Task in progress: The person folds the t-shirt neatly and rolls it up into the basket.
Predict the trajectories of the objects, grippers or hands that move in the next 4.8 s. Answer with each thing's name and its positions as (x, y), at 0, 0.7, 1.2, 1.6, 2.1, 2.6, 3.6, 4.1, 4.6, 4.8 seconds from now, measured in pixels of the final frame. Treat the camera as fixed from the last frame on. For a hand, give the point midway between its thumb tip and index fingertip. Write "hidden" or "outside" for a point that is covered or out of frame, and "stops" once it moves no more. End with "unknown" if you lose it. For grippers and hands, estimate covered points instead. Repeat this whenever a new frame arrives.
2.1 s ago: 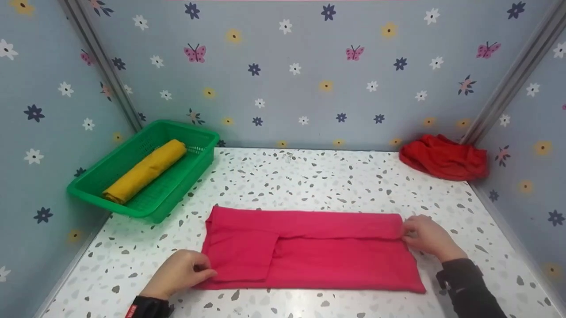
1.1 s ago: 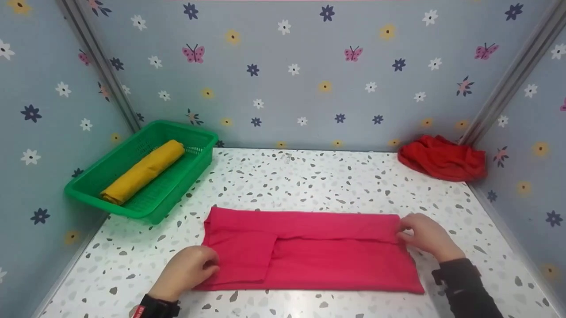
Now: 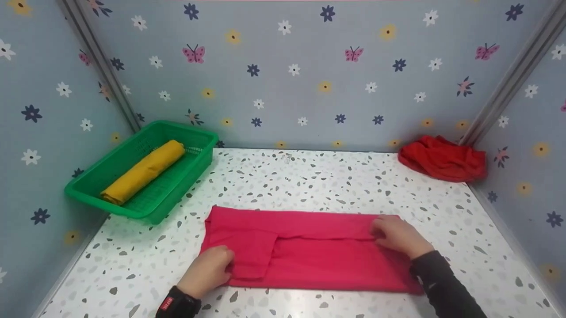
pink t-shirt: (309, 250) (309, 232) (310, 223) (311, 221) stops
left hand: (223, 266) (227, 224) (234, 204) (235, 201) (239, 203) (246, 203) (287, 235) (292, 239) (295, 239) (293, 233)
right hand: (369, 234) (371, 226) (370, 224) (370, 227) (369, 233) (368, 234) (329, 201) (331, 198) stops

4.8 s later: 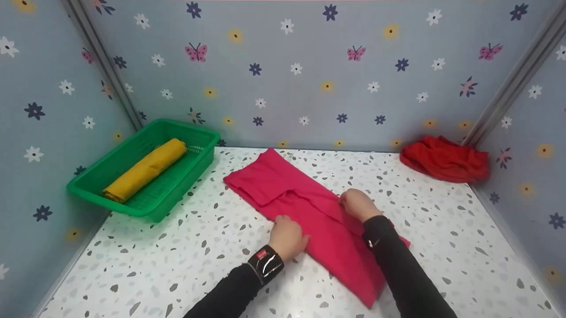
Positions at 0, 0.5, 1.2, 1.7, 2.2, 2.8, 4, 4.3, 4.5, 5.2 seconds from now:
left hand: (294, 233) (286, 220) (288, 209) (288, 202) (287, 207) (280, 214) (272, 232) (269, 246) (268, 256) (266, 270)
right hand: (335, 199) (340, 205) (337, 218) (335, 223) (333, 222) (329, 221) (338, 237) (341, 251) (343, 264) (344, 280)

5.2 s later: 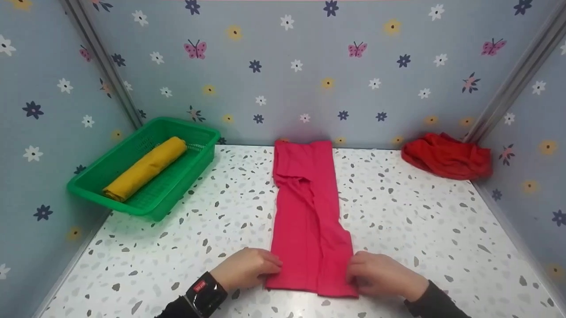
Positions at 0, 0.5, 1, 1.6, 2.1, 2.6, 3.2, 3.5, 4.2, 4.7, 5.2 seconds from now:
pink t-shirt: (309, 216) (308, 217) (309, 216) (307, 215) (307, 216) (306, 211) (307, 203) stops
left hand: (267, 268) (271, 271) (272, 262) (264, 254) (260, 259) (262, 249) (265, 217) (266, 211) (261, 213) (264, 216) (273, 233)
right hand: (345, 279) (344, 282) (343, 276) (343, 261) (344, 260) (343, 248) (341, 219) (337, 212) (339, 211) (335, 208) (326, 228)

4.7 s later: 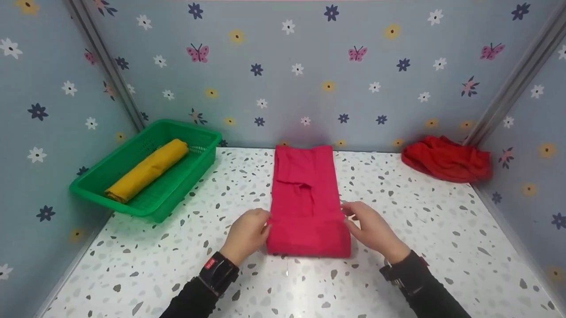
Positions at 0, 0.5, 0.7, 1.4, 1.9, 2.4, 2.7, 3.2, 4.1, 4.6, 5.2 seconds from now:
pink t-shirt: (307, 204) (307, 204) (307, 204) (307, 205) (306, 204) (306, 207) (307, 213) (307, 221) (308, 212) stops
left hand: (264, 217) (274, 235) (274, 239) (273, 244) (273, 245) (272, 248) (272, 256) (271, 268) (270, 238) (273, 229) (274, 230)
right hand: (335, 210) (327, 230) (325, 239) (323, 244) (324, 242) (327, 246) (329, 255) (333, 265) (334, 239) (333, 232) (331, 231)

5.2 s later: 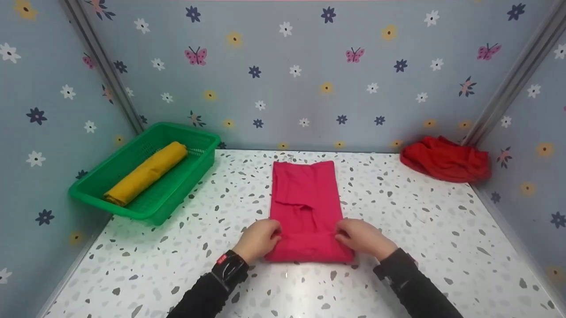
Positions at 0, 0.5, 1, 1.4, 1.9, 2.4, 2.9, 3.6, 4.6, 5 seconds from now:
left hand: (274, 232) (273, 235) (273, 234) (274, 235) (276, 235) (279, 246) (273, 246) (274, 249) (274, 229) (275, 230)
right hand: (331, 233) (331, 235) (315, 234) (311, 244) (311, 246) (312, 245) (315, 244) (321, 247) (317, 230) (317, 227)

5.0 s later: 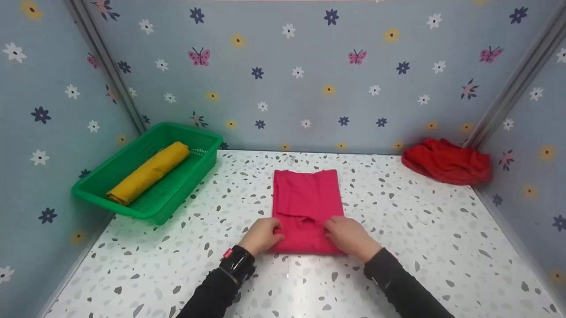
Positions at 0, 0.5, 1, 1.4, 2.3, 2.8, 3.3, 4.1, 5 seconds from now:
left hand: (277, 231) (277, 231) (276, 231) (275, 227) (272, 239) (271, 242) (275, 244) (275, 235) (275, 235)
right hand: (319, 228) (304, 229) (307, 237) (307, 236) (308, 236) (313, 243) (317, 245) (318, 236) (309, 231)

